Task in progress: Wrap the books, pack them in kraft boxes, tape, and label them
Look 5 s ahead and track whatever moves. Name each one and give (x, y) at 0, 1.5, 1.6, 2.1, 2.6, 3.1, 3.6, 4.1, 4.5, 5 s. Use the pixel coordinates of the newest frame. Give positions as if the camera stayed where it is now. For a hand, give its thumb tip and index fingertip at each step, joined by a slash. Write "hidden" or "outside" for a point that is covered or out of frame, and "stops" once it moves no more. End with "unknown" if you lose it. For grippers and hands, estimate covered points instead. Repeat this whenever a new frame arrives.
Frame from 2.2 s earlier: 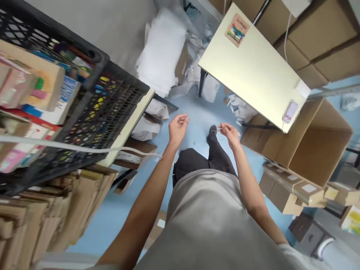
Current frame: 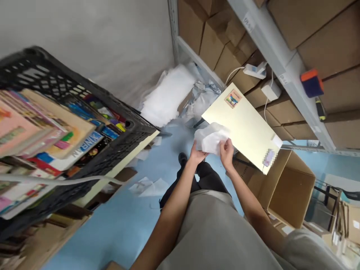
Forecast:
white foam wrapping sheet: (211, 138) (228, 120) (231, 120) (227, 117) (238, 127) (243, 130) (246, 138) (247, 139) (241, 137) (243, 139)
right hand: (221, 141)/(221, 141) (256, 135)/(255, 137) (259, 137)/(259, 137) (249, 133)/(247, 132) (275, 151)/(271, 149) (278, 146)/(276, 148) (291, 166)/(288, 169) (260, 141)/(259, 138) (255, 140)/(252, 138) (260, 139)/(258, 140)

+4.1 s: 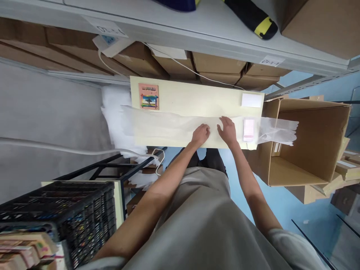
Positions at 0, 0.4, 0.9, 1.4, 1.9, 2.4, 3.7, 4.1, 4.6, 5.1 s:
white foam wrapping sheet: (208, 127) (204, 128) (209, 128) (212, 127) (208, 128) (208, 129) (205, 124) (200, 121) stops
small pink book: (149, 97) (149, 97) (149, 97) (149, 97) (149, 97) (149, 97) hidden (126, 79) (150, 118) (159, 120)
left hand: (206, 131)/(210, 129) (183, 121)/(184, 114) (186, 116)/(189, 116) (192, 125)/(191, 114) (164, 118)/(168, 112) (158, 114)/(160, 112) unknown
right hand: (221, 124)/(220, 118) (220, 120)/(218, 118) (227, 115)/(227, 115) (196, 124)/(199, 114) (197, 118)/(197, 111) (203, 114)/(204, 112) (152, 115)/(150, 109) (143, 104)/(149, 97) (155, 124)/(157, 126) (162, 126)/(164, 128)

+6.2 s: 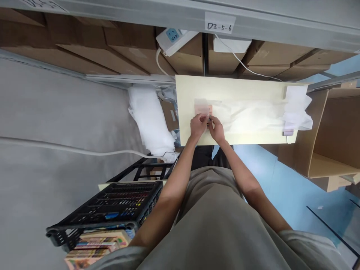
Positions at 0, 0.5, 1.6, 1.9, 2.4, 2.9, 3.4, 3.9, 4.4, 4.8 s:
white foam wrapping sheet: (250, 116) (253, 117) (255, 114) (253, 113) (234, 115) (239, 109) (240, 109) (237, 107) (228, 124) (227, 129)
small pink book: (204, 115) (204, 114) (213, 112) (213, 114) (191, 115) (201, 111) (206, 112) (204, 111) (199, 111) (207, 115)
left hand: (207, 117)/(208, 118) (197, 119)/(196, 115) (221, 114)/(218, 113) (208, 118)/(205, 116) (187, 118)/(186, 120) (205, 117)/(202, 116) (203, 117)/(200, 111) (201, 117)/(199, 115) (197, 119)/(196, 113) (209, 127)/(211, 120)
right hand: (209, 122)/(206, 116) (212, 126)/(208, 120) (225, 119)/(222, 116) (222, 120)/(220, 115) (200, 123)/(198, 117) (208, 118)/(206, 114) (216, 117)/(213, 114) (215, 119)/(212, 111) (198, 128)/(194, 120) (220, 130)/(219, 126)

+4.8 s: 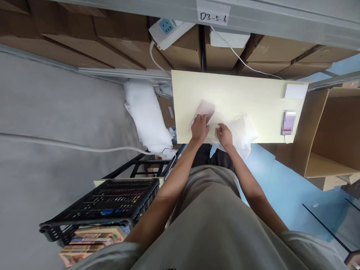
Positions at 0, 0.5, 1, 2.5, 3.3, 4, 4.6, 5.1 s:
white foam wrapping sheet: (224, 127) (224, 124) (232, 113) (237, 108) (247, 108) (248, 110) (258, 105) (247, 111)
small pink book: (204, 113) (204, 114) (208, 108) (213, 107) (219, 106) (231, 108) (247, 102) (237, 110)
left hand: (206, 125)/(208, 118) (205, 127)/(207, 119) (217, 116)/(211, 111) (223, 115)/(218, 109) (218, 115)/(215, 110) (225, 115)/(223, 114) (250, 111)/(248, 109) (233, 112)/(233, 114)
right hand: (217, 129)/(216, 125) (230, 119)/(229, 120) (233, 108)/(231, 102) (259, 109)/(255, 110) (226, 113)/(225, 112) (238, 115)/(235, 111) (256, 109)/(252, 106) (242, 117)/(240, 113)

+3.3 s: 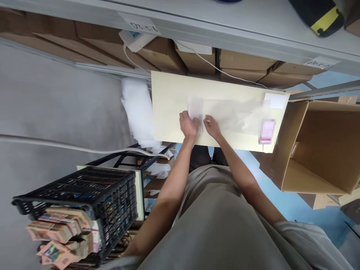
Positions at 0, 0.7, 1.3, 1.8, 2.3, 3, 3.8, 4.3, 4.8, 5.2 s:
white foam wrapping sheet: (225, 115) (228, 116) (235, 113) (226, 117) (218, 115) (221, 118) (194, 111) (166, 88) (195, 113) (137, 88)
small pink book: (195, 110) (210, 113) (224, 109) (215, 115) (214, 114) (221, 118) (194, 111) (166, 88) (195, 113) (137, 88)
left hand: (194, 119)/(191, 113) (202, 119)/(201, 118) (225, 118)/(225, 116) (212, 117)/(210, 119) (217, 122)/(215, 118) (217, 120)/(215, 121) (188, 117)/(187, 114) (162, 101)/(161, 94) (175, 116)/(177, 111) (138, 102)/(135, 95)
right hand: (202, 118)/(202, 116) (216, 120)/(215, 116) (231, 116)/(230, 112) (220, 123)/(219, 119) (220, 121)/(217, 119) (223, 123)/(221, 123) (196, 115)/(198, 115) (170, 95)/(173, 95) (197, 116)/(201, 120) (147, 97)/(149, 95)

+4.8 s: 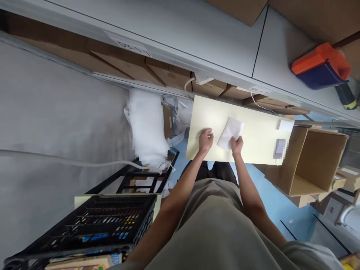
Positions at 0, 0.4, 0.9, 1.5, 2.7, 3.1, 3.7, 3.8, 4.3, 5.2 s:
white foam wrapping sheet: (231, 133) (184, 110) (207, 114) (211, 120) stops
small pink book: (231, 133) (184, 110) (207, 114) (211, 120) stops
kraft box with white labels: hidden hidden hidden hidden outside outside outside outside outside (274, 167)
left hand: (211, 135)/(213, 131) (181, 121)/(177, 115) (202, 125)/(202, 116) (175, 207)/(174, 203) outside outside outside outside outside (249, 186)/(241, 175)
right hand: (233, 136)/(235, 139) (190, 118)/(192, 116) (210, 119)/(211, 119) (205, 179)/(199, 174) outside outside outside outside outside (288, 163)/(287, 153)

